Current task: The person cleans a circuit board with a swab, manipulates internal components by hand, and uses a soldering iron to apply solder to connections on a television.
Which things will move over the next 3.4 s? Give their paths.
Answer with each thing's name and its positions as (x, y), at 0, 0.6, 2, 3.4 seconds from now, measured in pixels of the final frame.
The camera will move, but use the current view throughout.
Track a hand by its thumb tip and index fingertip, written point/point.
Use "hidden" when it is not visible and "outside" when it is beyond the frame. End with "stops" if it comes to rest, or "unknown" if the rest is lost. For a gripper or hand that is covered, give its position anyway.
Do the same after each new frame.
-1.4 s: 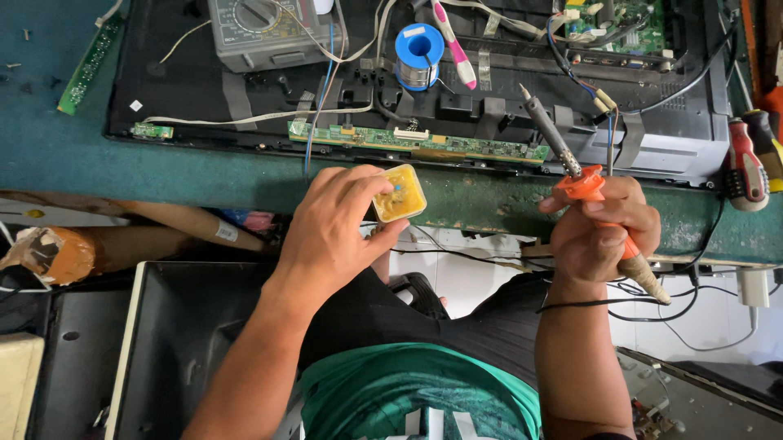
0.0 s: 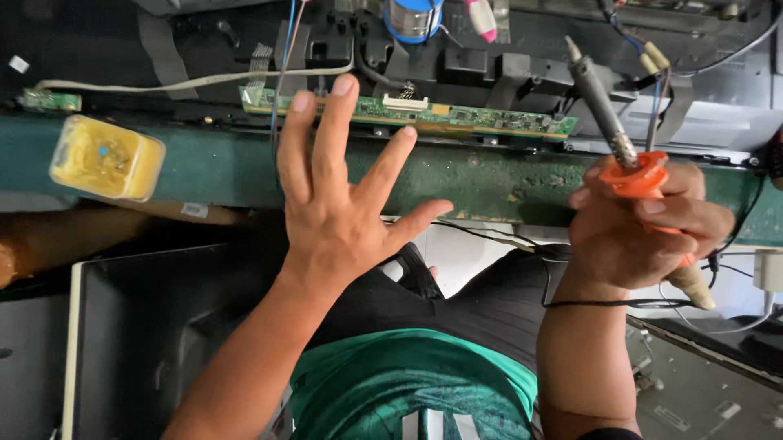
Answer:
left hand: (452, 217)/(411, 139) (454, 210)/(412, 132) (449, 206)/(400, 135) (437, 197)/(378, 128)

